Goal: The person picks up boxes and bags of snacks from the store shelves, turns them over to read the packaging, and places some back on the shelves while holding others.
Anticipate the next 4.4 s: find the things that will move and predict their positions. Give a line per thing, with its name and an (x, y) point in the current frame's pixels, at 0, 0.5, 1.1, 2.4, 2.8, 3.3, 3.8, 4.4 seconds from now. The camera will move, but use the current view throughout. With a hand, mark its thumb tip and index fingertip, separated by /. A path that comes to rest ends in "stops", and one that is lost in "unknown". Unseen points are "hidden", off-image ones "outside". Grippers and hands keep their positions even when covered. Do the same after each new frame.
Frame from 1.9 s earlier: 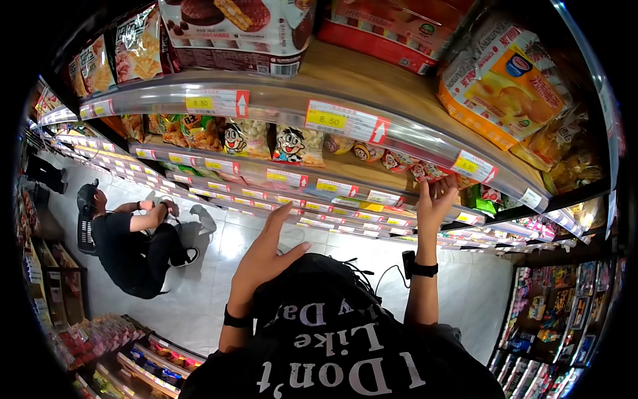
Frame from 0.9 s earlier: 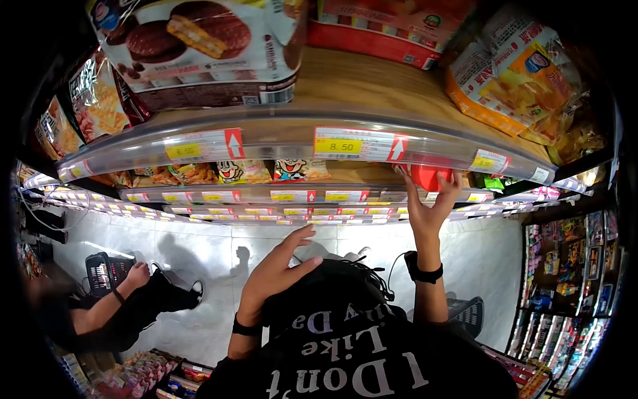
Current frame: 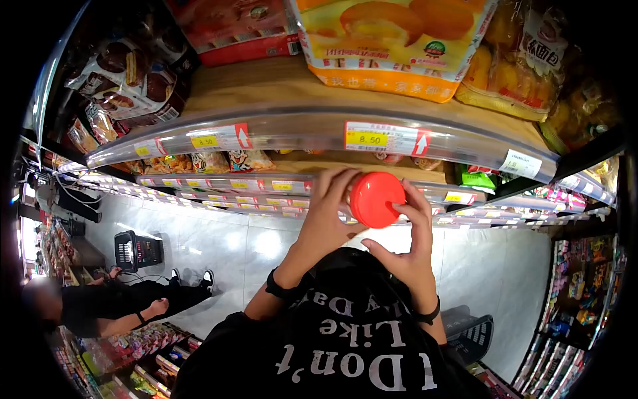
red-lidded snack jar: (376, 200) (351, 159) (347, 148) stops
orange snack bottle: (312, 146) (312, 146) (312, 146) (299, 201) (275, 230) (267, 226) (303, 147) hidden
left hand: (371, 222)/(357, 170) (371, 163)/(337, 148) (354, 159)/(331, 142) (270, 237)/(250, 179) (258, 275)/(252, 207) (259, 262)/(244, 209) (258, 244)/(256, 208) (248, 243)/(246, 213)
right hand: (366, 238)/(394, 204) (452, 242)/(459, 241) (434, 248)/(438, 247) (291, 192)/(312, 169) (269, 192)/(285, 189) (263, 206)/(274, 189) (299, 159)/(311, 138) (304, 149)/(310, 140)

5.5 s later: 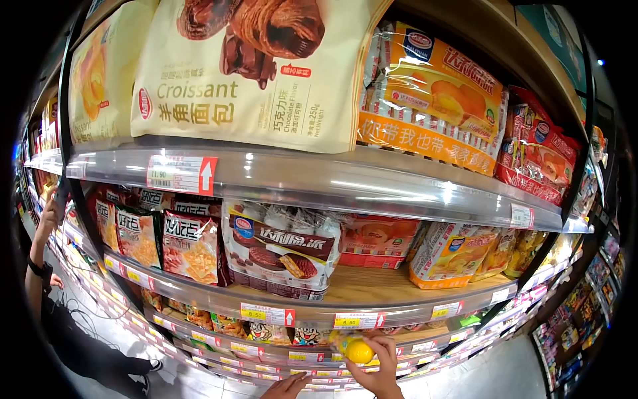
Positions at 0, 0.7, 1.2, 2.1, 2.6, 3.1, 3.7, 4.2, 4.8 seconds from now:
yellow snack bottle: (355, 348) (326, 392) (351, 331) (342, 325) hidden hidden (341, 321) stops
red bag of ball biscuits: (311, 337) (311, 337) (311, 337) (311, 337) (311, 337) (310, 332) (289, 378) outside outside
left hand: (303, 391)/(305, 371) outside/(318, 387) outside outside/(280, 395) outside/(282, 396) outside/(278, 396) (288, 385)/(283, 368) (276, 397)/(301, 396) outside
right hand: (346, 359)/(364, 339) (332, 369)/(329, 365) (351, 340)/(363, 320) (350, 315)/(354, 308) (324, 335)/(336, 331) (318, 336)/(330, 332) outside/(309, 391) outside outside

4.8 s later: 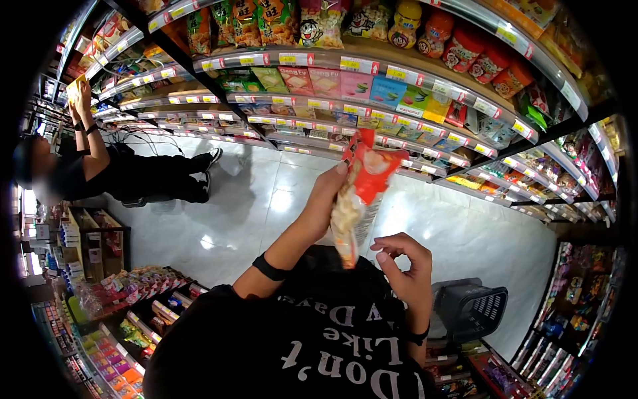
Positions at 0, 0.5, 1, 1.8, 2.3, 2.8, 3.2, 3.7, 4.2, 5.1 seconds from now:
red bag of ball biscuits: (361, 192) (395, 182) (379, 42) (366, 42) stops
pink bag of ball biscuits: (322, 22) (322, 22) (322, 22) (327, 28) (331, 48) (321, 22) (323, 30) (318, 35) stops
green rice cracker bag: (277, 21) (277, 21) (277, 21) (277, 21) (277, 21) (277, 21) (277, 21) (277, 21) (271, 19) (370, 75)
left hand: (340, 158)/(366, 164) (375, 187)/(369, 159) (317, 50)/(306, 34) (327, 20)/(305, 11) (304, 46)/(338, 36) (325, 20)/(302, 4) (330, 28)/(309, 9) (271, 29)/(250, 21) (271, 21)/(256, 15) (361, 53)/(359, 52)
right hand: (377, 252)/(377, 240) (387, 210)/(398, 192) (382, 54)/(386, 55) (381, 34)/(384, 33) (385, 39)/(391, 29) (386, 53)/(384, 52) (339, 71)/(338, 66) (302, 70)/(302, 65) (314, 72)/(314, 69) (366, 85)/(369, 75)

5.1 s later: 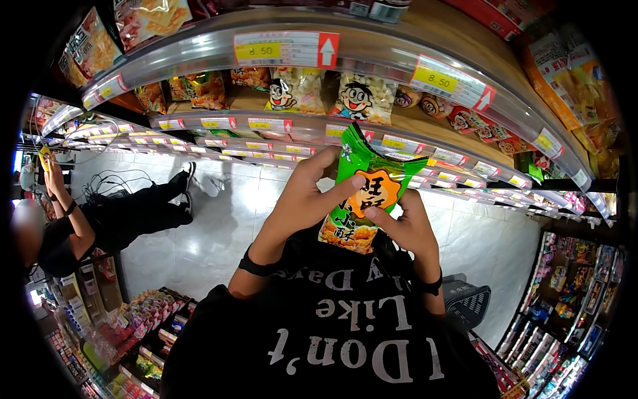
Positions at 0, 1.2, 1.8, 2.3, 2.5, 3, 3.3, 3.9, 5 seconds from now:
green rice cracker bag: (368, 192) (241, 87) (246, 92) stops
green rice cracker bag: (207, 91) (207, 91) (207, 91) (203, 92) (205, 94) (180, 111) (262, 136) (394, 179) (191, 92)
left hand: (361, 178)/(357, 164) (254, 70)/(229, 60) (210, 85)/(190, 80) (220, 79)/(189, 76) (215, 81)/(192, 83) (168, 113)/(175, 111) (250, 149)/(266, 136) (370, 207)/(387, 183) (201, 74)/(175, 73)
right hand: (363, 213)/(365, 186) (398, 184)/(401, 166) (395, 183)/(399, 167) (389, 181)/(392, 166) (387, 182)/(389, 166) (392, 184)/(395, 168) (388, 187)/(390, 167) (405, 181)/(399, 157) (399, 163)/(395, 153)

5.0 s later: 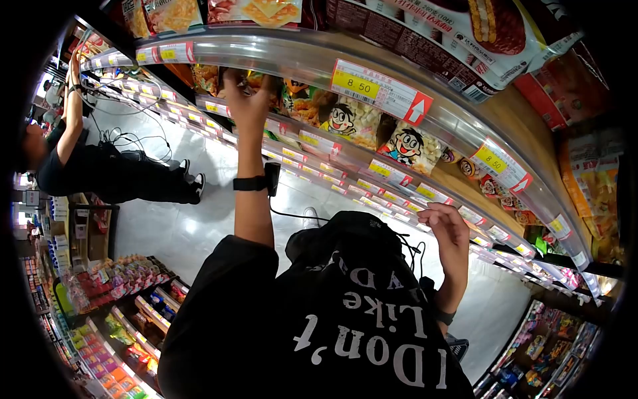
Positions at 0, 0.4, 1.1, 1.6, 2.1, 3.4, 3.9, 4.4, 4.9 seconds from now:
green rice cracker bag: (255, 87) (267, 88) (275, 94) stops
orange rice cracker bag: (205, 80) (205, 80) (214, 82) (213, 108) (232, 91) (406, 222) (413, 225) (412, 240) (279, 144)
left hand: (269, 72)/(243, 61) (286, 79)/(256, 69) (234, 73)/(225, 66) (203, 116)/(210, 113) (223, 95)/(235, 82) (366, 232)/(372, 226) (377, 236)/(384, 233) (379, 238)/(398, 228) (275, 160)/(273, 137)
right hand: (430, 215)/(429, 204) (419, 214)/(416, 204) (413, 215)/(412, 204) (417, 216)/(416, 208) (411, 222)/(411, 209) (424, 235)/(423, 216) (429, 237)/(428, 217) (442, 236)/(438, 213) (410, 219)/(410, 204)

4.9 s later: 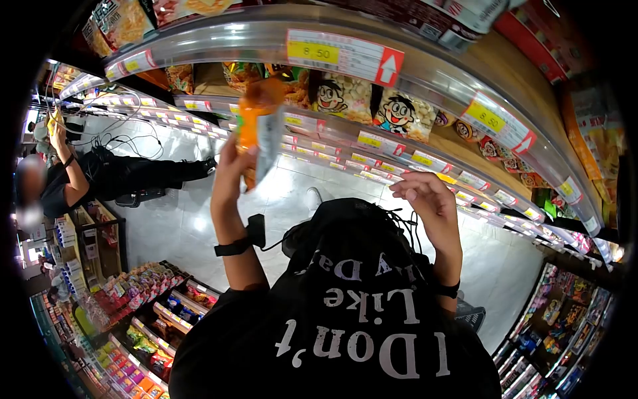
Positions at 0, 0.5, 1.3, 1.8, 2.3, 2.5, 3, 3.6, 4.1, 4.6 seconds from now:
orange rice cracker bag: (259, 130) (191, 85) hidden hidden hidden hidden hidden hidden hidden hidden
pale blue packet with red fruit print: hidden hidden hidden (559, 220) (509, 234) (506, 236) (510, 228) (497, 234) (556, 217) hidden
left hand: (256, 147)/(253, 124) (193, 72)/(183, 71) (239, 124)/(232, 116) (386, 160)/(385, 159) (500, 244)/(509, 203) (513, 240)/(510, 216) (495, 227)/(493, 211) (502, 228)/(498, 219) (489, 246)/(501, 224) (464, 232)/(468, 216)
right hand: (405, 191)/(403, 175) (403, 187)/(404, 174) (553, 197)/(566, 198) (556, 214)/(566, 216) (530, 253)/(514, 230) (518, 256)/(500, 233) (502, 241)/(509, 226) (492, 260)/(513, 228) (558, 217)/(567, 216) (550, 220)/(563, 224)

